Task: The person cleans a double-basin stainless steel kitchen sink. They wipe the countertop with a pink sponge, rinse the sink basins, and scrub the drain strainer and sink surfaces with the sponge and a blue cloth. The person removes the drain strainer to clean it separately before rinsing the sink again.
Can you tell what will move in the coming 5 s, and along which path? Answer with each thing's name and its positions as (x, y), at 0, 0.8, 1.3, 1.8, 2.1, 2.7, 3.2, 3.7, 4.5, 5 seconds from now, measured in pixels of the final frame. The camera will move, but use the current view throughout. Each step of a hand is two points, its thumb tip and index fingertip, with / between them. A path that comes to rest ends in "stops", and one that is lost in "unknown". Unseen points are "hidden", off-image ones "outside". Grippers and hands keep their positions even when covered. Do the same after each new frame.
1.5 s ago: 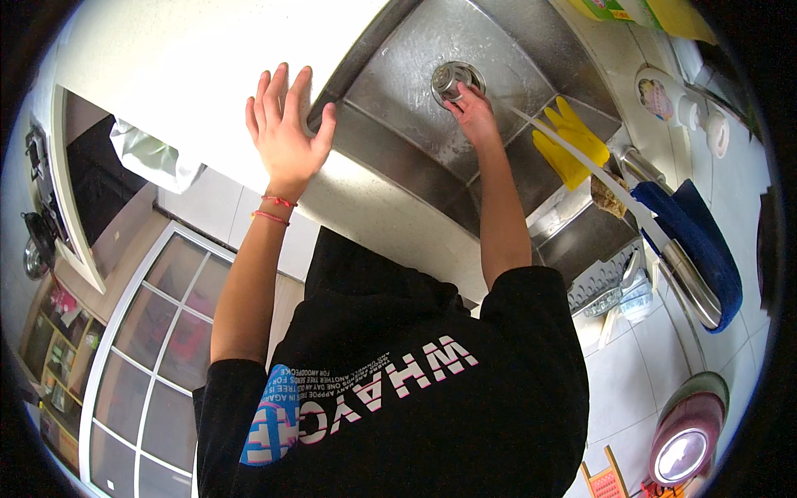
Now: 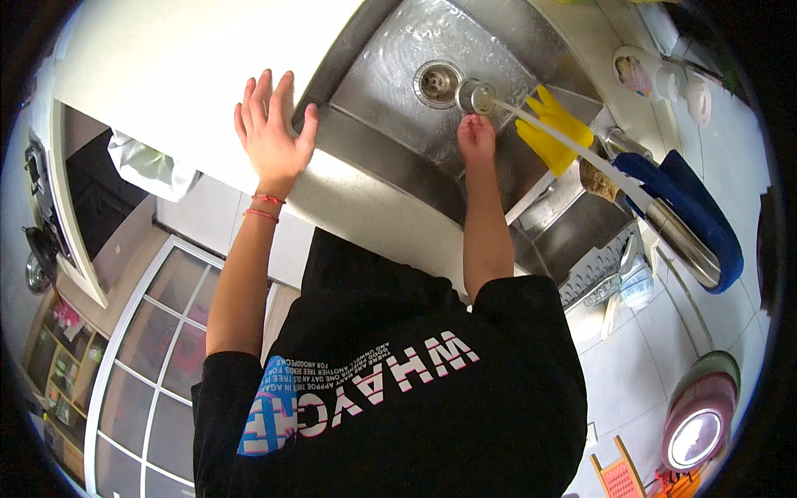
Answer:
metal drain strainer: (474, 97) (456, 98) (470, 98) (476, 97) (481, 96) (487, 99) (492, 97) (448, 110) (440, 87) (486, 102)
right hand: (480, 108)/(479, 104) (448, 116)/(454, 105) (476, 103)/(482, 106) (483, 105)/(492, 93) (488, 103)/(496, 94) (492, 108)/(504, 100) (498, 107)/(509, 100) (460, 112)/(467, 101) (449, 93)/(459, 83) (491, 109)/(501, 104)

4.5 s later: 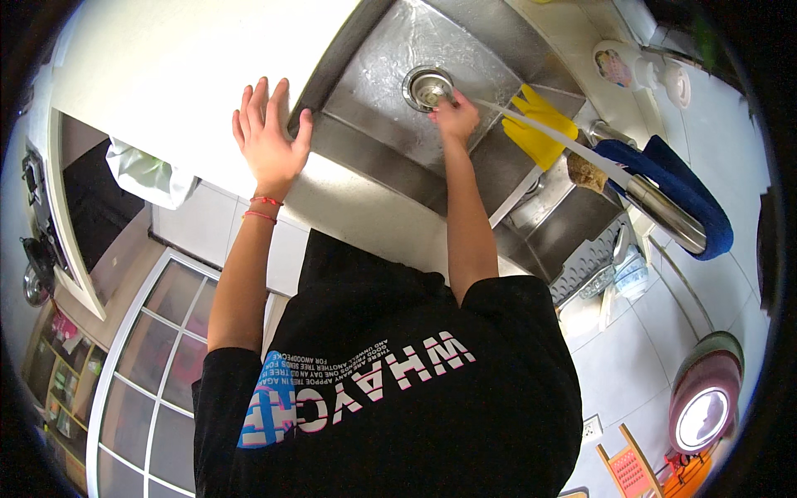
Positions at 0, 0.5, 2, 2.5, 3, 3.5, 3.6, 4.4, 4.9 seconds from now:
metal drain strainer: (431, 91) (476, 104) (444, 113) (443, 116) (471, 100) (448, 98) (427, 100) (431, 84) (429, 88)
right hand: (440, 97)/(449, 87) (480, 112)/(491, 106) (443, 129)/(456, 107) (430, 129)/(457, 107) (455, 107)/(487, 101) (448, 101)/(443, 104) (445, 95)/(428, 104) (404, 89)/(407, 77) (373, 124)/(374, 109)

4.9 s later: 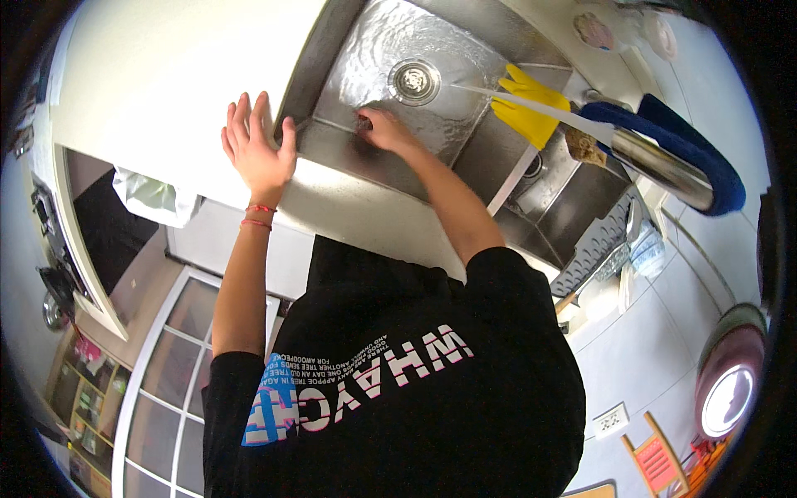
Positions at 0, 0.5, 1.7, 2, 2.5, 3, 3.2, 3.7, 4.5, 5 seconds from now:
white rectangular sponge: hidden hidden (531, 181) (536, 184) (536, 166) (534, 184) (464, 164) (396, 102) (413, 86) (413, 86)
left hand: (288, 118)/(265, 92) (289, 115)/(265, 89) (279, 114)/(255, 88) (288, 110)/(265, 81) (279, 110)/(253, 84) (280, 110)/(254, 82) (284, 109)/(254, 82) (289, 114)/(259, 88) (305, 120)/(275, 92) unknown
right hand: (364, 125)/(363, 110) (541, 133)/(547, 125) (515, 175)/(526, 183) (524, 186)/(541, 193) (536, 189)/(539, 176) (541, 212)/(549, 200) (488, 192)/(496, 170) (397, 116)/(411, 95) outside outside

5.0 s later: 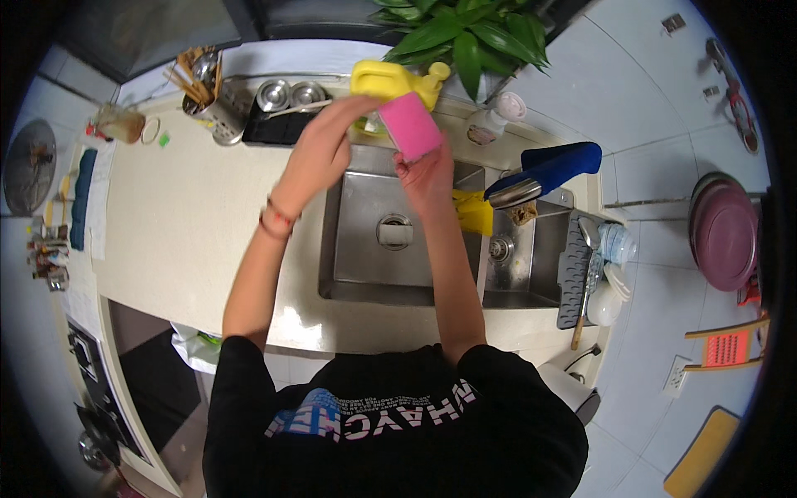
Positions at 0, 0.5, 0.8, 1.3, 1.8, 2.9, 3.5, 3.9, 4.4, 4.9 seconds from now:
pink sponge with brown scouring side: (410, 126) (423, 103) (425, 103) (406, 130) (343, 233) (335, 274) (351, 269) (359, 283) (411, 308) (475, 287)
left hand: (337, 132)/(376, 103) (395, 82)/(443, 65) (386, 85)/(441, 69) (399, 72)/(443, 65) (366, 274)/(312, 200) (334, 290)/(321, 243) (329, 285)/(311, 241) (351, 312)/(320, 255) (401, 312)/(408, 290) (469, 313)/(473, 261)
right hand: (441, 134)/(414, 129) (457, 101)/(433, 102) (458, 98)/(435, 101) (438, 130)/(412, 130) (374, 235)/(336, 227) (340, 298)/(342, 239) (379, 289)/(379, 248) (376, 308)/(389, 255) (415, 317)/(426, 290) (476, 307)/(491, 270)

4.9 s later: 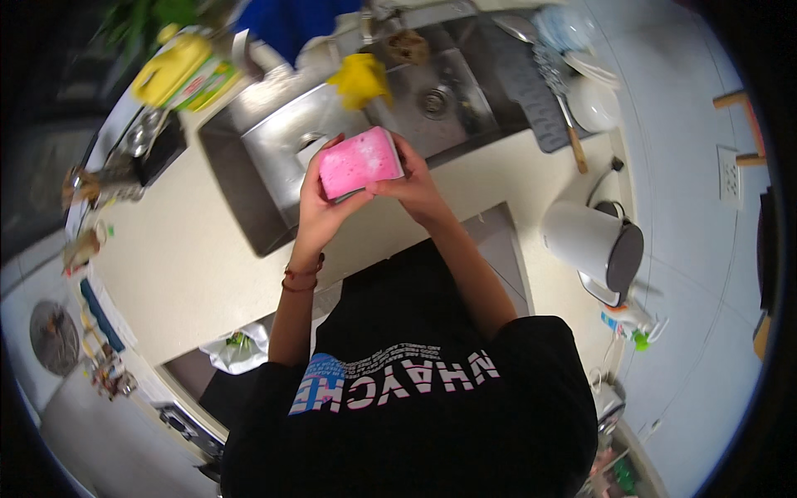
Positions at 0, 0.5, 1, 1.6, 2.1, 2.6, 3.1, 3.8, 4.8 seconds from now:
pink sponge with brown scouring side: (360, 163) (517, 139) (486, 122) (404, 80) (394, 83) (415, 143) (416, 142) (428, 145) (423, 138)
yellow rubber gloves: (360, 80) (360, 80) (360, 80) (360, 80) (360, 80) (363, 81) (366, 82) (211, 172) (218, 173)
left hand: (372, 195)/(340, 137) (451, 200)/(442, 165) (441, 191)/(429, 157) (401, 180)/(392, 178) (401, 182)/(394, 186) (371, 77)/(338, 78) (351, 88)/(341, 86) (194, 197)/(195, 187) (374, 126)/(371, 114)
right hand: (369, 185)/(375, 132) (532, 137)/(521, 128) (488, 127)/(492, 113) (405, 90)/(398, 79) (406, 97)/(398, 97) (426, 151)/(415, 147) (429, 153)/(417, 148) (432, 153)/(415, 133) (415, 139)/(410, 116)

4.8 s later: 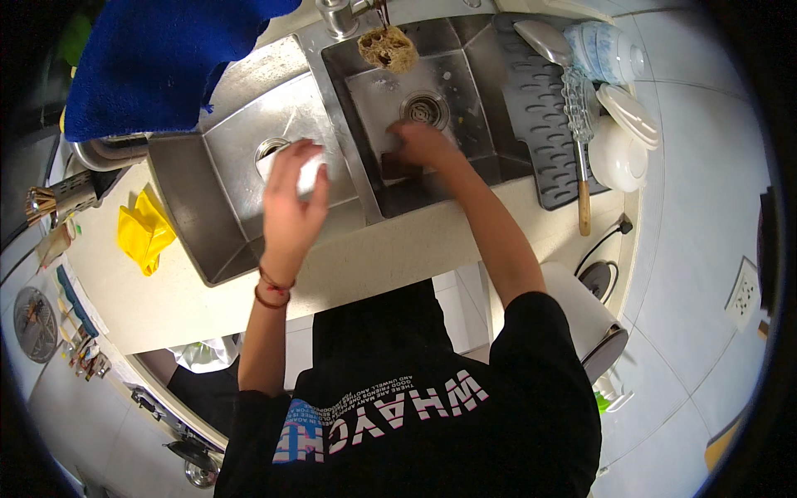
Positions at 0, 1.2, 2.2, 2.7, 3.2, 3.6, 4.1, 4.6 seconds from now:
tan loofah scrubber: (387, 49) (387, 49) (361, 69) (319, 62) (375, 66) (341, 66) (322, 61) (322, 61)
right hand: (393, 156)/(391, 126) (361, 24)/outside (375, 62)/(387, 51) (351, 60)/(363, 48) (381, 52)/(406, 34) (351, 67)/(362, 52) (336, 81)/(347, 78) (343, 75)/(368, 62)

